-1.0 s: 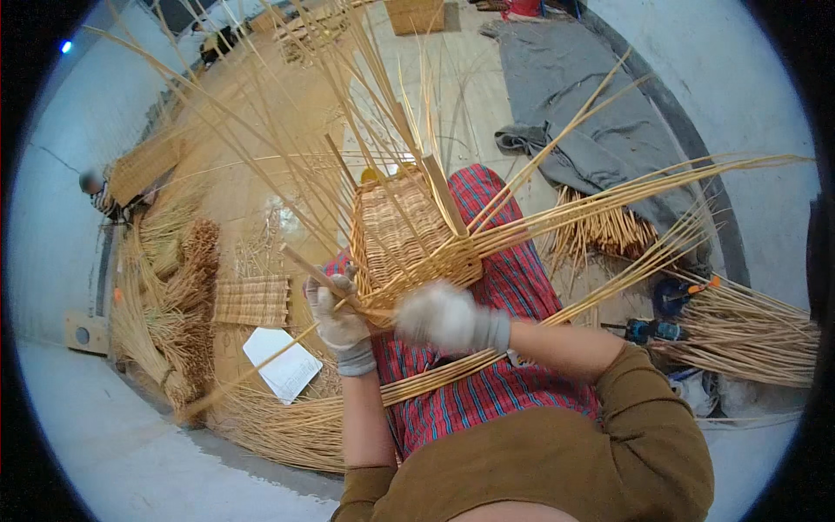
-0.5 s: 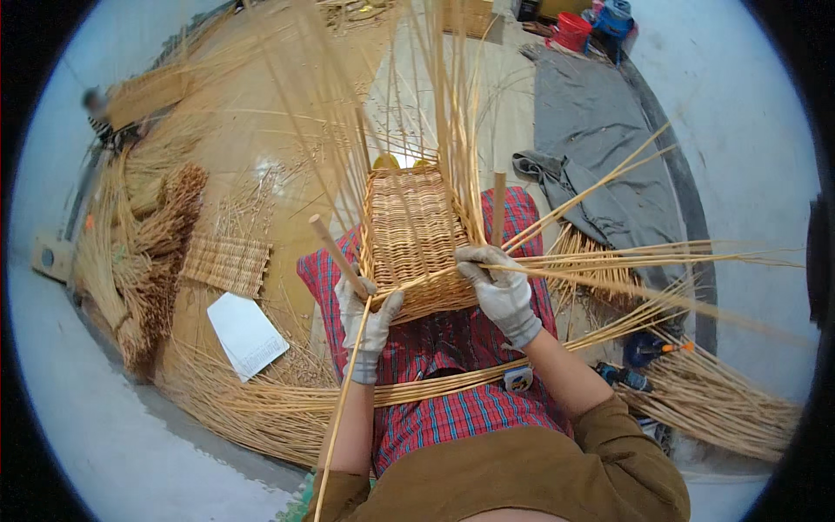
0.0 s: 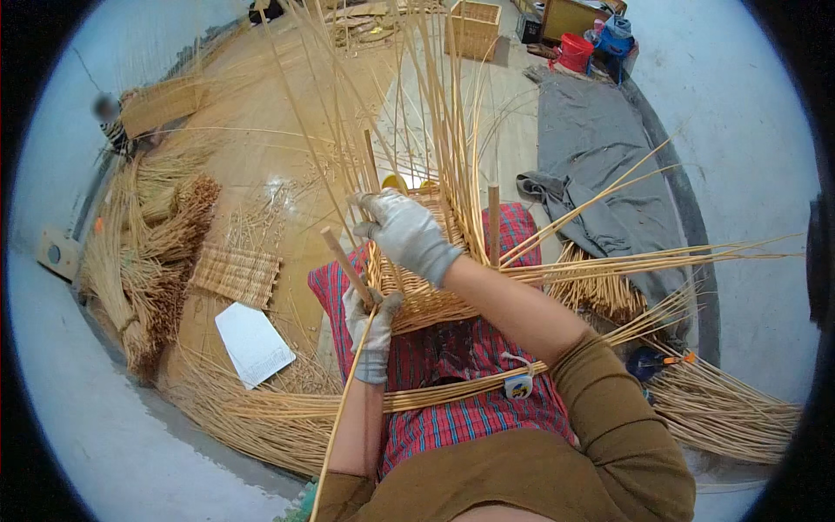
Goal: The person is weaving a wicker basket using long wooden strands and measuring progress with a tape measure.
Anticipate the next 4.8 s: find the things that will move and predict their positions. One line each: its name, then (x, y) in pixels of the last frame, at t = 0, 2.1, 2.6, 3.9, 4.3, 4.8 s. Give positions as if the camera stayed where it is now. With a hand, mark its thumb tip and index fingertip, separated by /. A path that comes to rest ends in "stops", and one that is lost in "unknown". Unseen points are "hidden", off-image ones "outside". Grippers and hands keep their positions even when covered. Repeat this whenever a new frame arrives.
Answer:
left hand: (400, 296)/(372, 287) (382, 303)/(361, 277) (413, 272)/(406, 278) (469, 266)/(464, 267) (414, 275)/(397, 262) (328, 325)/(362, 316)
right hand: (363, 235)/(349, 207) (475, 227)/(478, 215) (413, 200)/(386, 172) (514, 238)/(509, 218) (467, 290)/(472, 251) (479, 332)/(482, 303)

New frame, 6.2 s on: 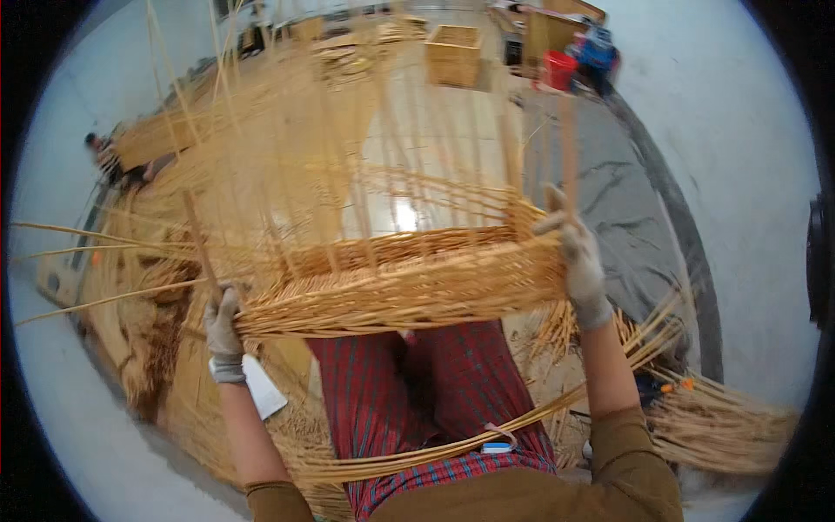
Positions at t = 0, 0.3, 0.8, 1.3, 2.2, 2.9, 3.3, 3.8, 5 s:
unfinished wicker basket: (398, 281) (429, 272) (397, 267) (411, 248) (402, 317) (401, 256) (403, 265) (405, 304) (425, 320)
left hand: (234, 289)/(234, 283) (296, 281)/(296, 280) (279, 285)/(276, 280) (262, 312)/(247, 205) (324, 394)/(316, 365) (374, 263)/(365, 238) (372, 273)/(365, 245) (369, 348)/(362, 322) (387, 283)/(372, 271)
right hand: (564, 225)/(540, 222) (531, 213)/(513, 226) (506, 211)/(507, 215) (563, 249)/(584, 222) (495, 361)/(516, 337) (430, 251)/(448, 218) (423, 268)/(445, 230) (425, 339)/(444, 302) (356, 209)/(356, 195)

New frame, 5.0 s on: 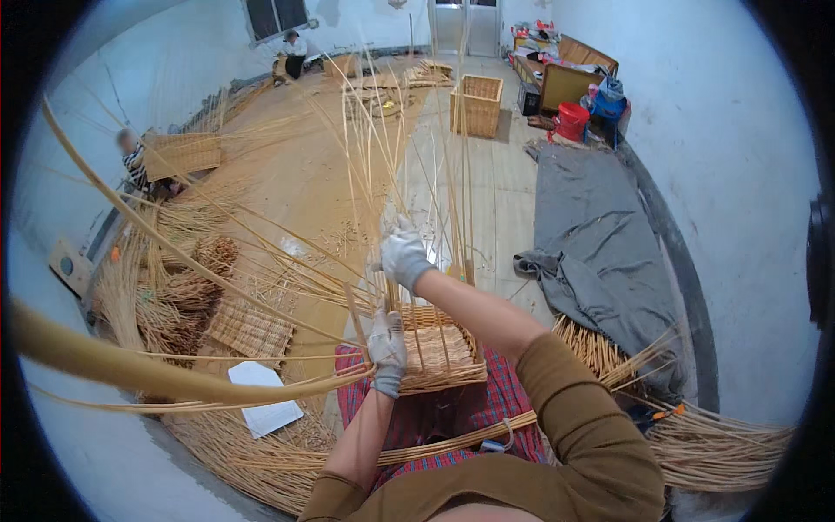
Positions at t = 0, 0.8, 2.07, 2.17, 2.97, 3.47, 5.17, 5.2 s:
small bundle of wicker strands: (463, 440) (483, 432) (498, 421) stops
long wicker strand: hidden hidden (496, 390) (511, 370) (544, 355) (547, 353) (521, 330) (527, 328)
left hand: (399, 317)/(385, 305) (420, 382)/(421, 369) (415, 408)/(412, 401) (416, 405)/(413, 399) (397, 367)/(402, 365) (460, 367)/(447, 356) (481, 378)/(472, 335) (484, 378)/(473, 333)
right hand: (374, 252)/(375, 239) (453, 420)/(452, 413) (540, 515)/outside (483, 485)/(451, 486) (546, 351)/(548, 349) (537, 349)/(538, 349) (551, 318)/(537, 309) (552, 318)/(540, 309)

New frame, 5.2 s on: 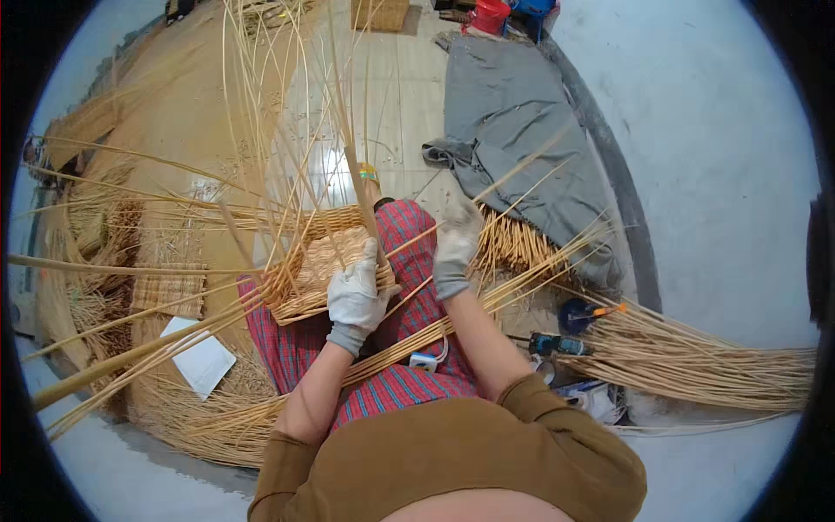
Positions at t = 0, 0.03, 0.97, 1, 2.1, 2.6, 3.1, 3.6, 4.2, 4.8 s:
unfinished wicker basket: (326, 265) (331, 263) (345, 253) (346, 253) (336, 264) (327, 268) (329, 260) (330, 263) stops
small bundle of wicker strands: (431, 335) (431, 335) (431, 335) (431, 335) (431, 335) (431, 335) (431, 335) (431, 335) (396, 350) (372, 354)
long wicker strand: (437, 228) (443, 226) (262, 270) (264, 266) hidden hidden hidden hidden hidden hidden
long wicker strand: (424, 284) (424, 284) (424, 284) (424, 284) (391, 307) (428, 260) (439, 236) (277, 157) (483, 216) (483, 216)
left hand: (399, 288)/(379, 240) (401, 288)/(380, 238) (308, 268)/(309, 265) (310, 267)/(309, 261) (335, 363)/(336, 357) (330, 337)/(329, 331) (344, 312)/(326, 288) (333, 262)/(341, 269) (310, 326)/(310, 309) (287, 339)/(290, 343)
right hand: (472, 213)/(456, 203) (474, 213)/(460, 203) (357, 272)/(368, 247) (359, 274)/(372, 244) (379, 292)/(388, 263) (395, 277)/(397, 269) (412, 254)/(412, 253) (289, 210)/(289, 170) (371, 362)/(370, 352) (377, 275)/(377, 271)

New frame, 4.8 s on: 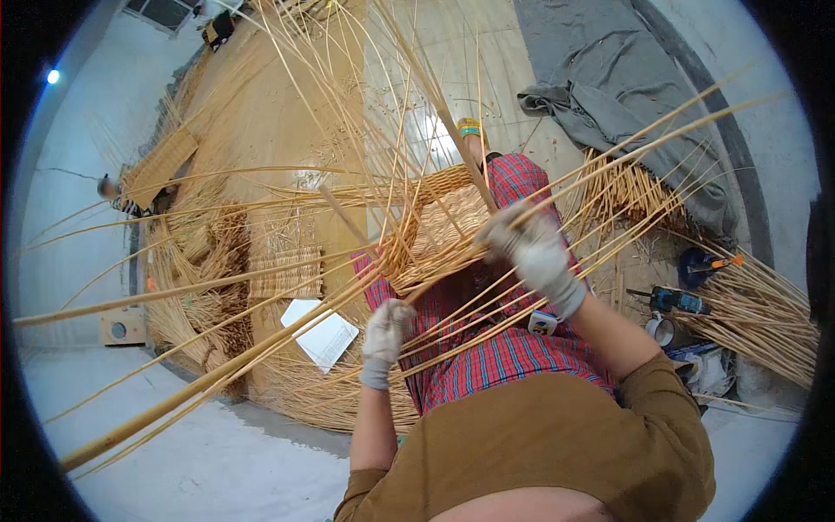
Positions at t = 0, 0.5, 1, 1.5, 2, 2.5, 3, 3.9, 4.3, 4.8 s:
long wicker strand: (535, 211) (563, 204) (559, 190) (520, 199) (321, 137) (451, 221) (542, 216) (552, 164) (552, 164) hidden
left hand: (405, 307)/(409, 311) (385, 278)/(379, 276) (384, 286)/(381, 279) (424, 249)/(434, 255) (430, 239)/(437, 246) (438, 238)/(434, 249) (477, 220)/(481, 225) (455, 263)/(450, 231) (446, 255)/(448, 222) (511, 247)/(480, 191)
right hand: (490, 233)/(489, 230) (526, 223)/(530, 222) (530, 216)/(532, 219) (526, 199)/(526, 197) (372, 133)/(363, 108) (516, 198)/(500, 216) (529, 184)/(532, 182) (473, 259)/(474, 207) (471, 245)/(475, 205) (549, 200)/(556, 189)

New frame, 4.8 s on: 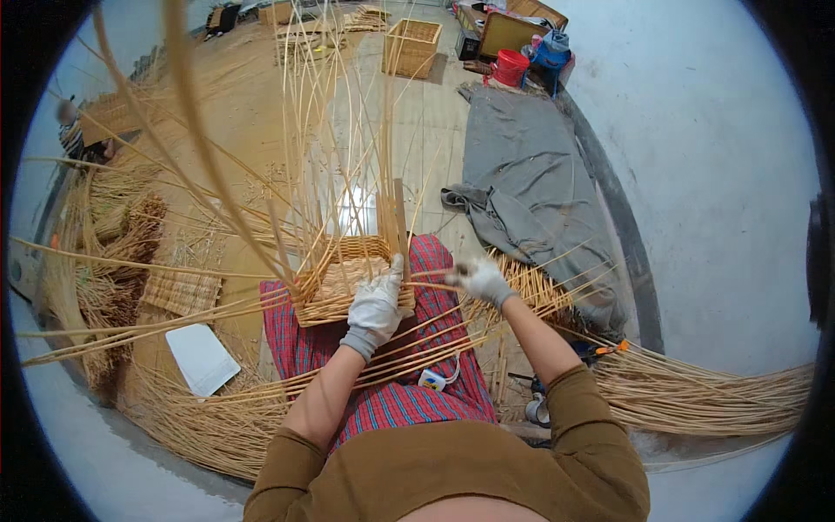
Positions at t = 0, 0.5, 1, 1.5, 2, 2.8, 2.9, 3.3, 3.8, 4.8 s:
small bundle of wicker strands: (424, 350) (424, 350) (424, 350) (424, 350) (357, 375) (365, 334) (382, 325) (427, 302) (437, 304) (555, 278)
left hand: (410, 311)/(394, 255) (384, 285)/(375, 268) (376, 228)/(368, 215) (390, 258)/(384, 237) (263, 396)/(250, 375) (310, 376)/(302, 361) (337, 361)/(333, 343) (388, 357)/(389, 339) (389, 373)/(397, 355) (431, 361)/(430, 364)
right hand: (451, 279)/(458, 271) (355, 300)/(329, 287) (379, 286)/(398, 274) (394, 263)/(397, 259) (353, 363)/(363, 357) (381, 342)/(377, 332) (366, 362)/(361, 356) (444, 285)/(429, 286) (445, 281)/(443, 277) (539, 285)/(531, 285)

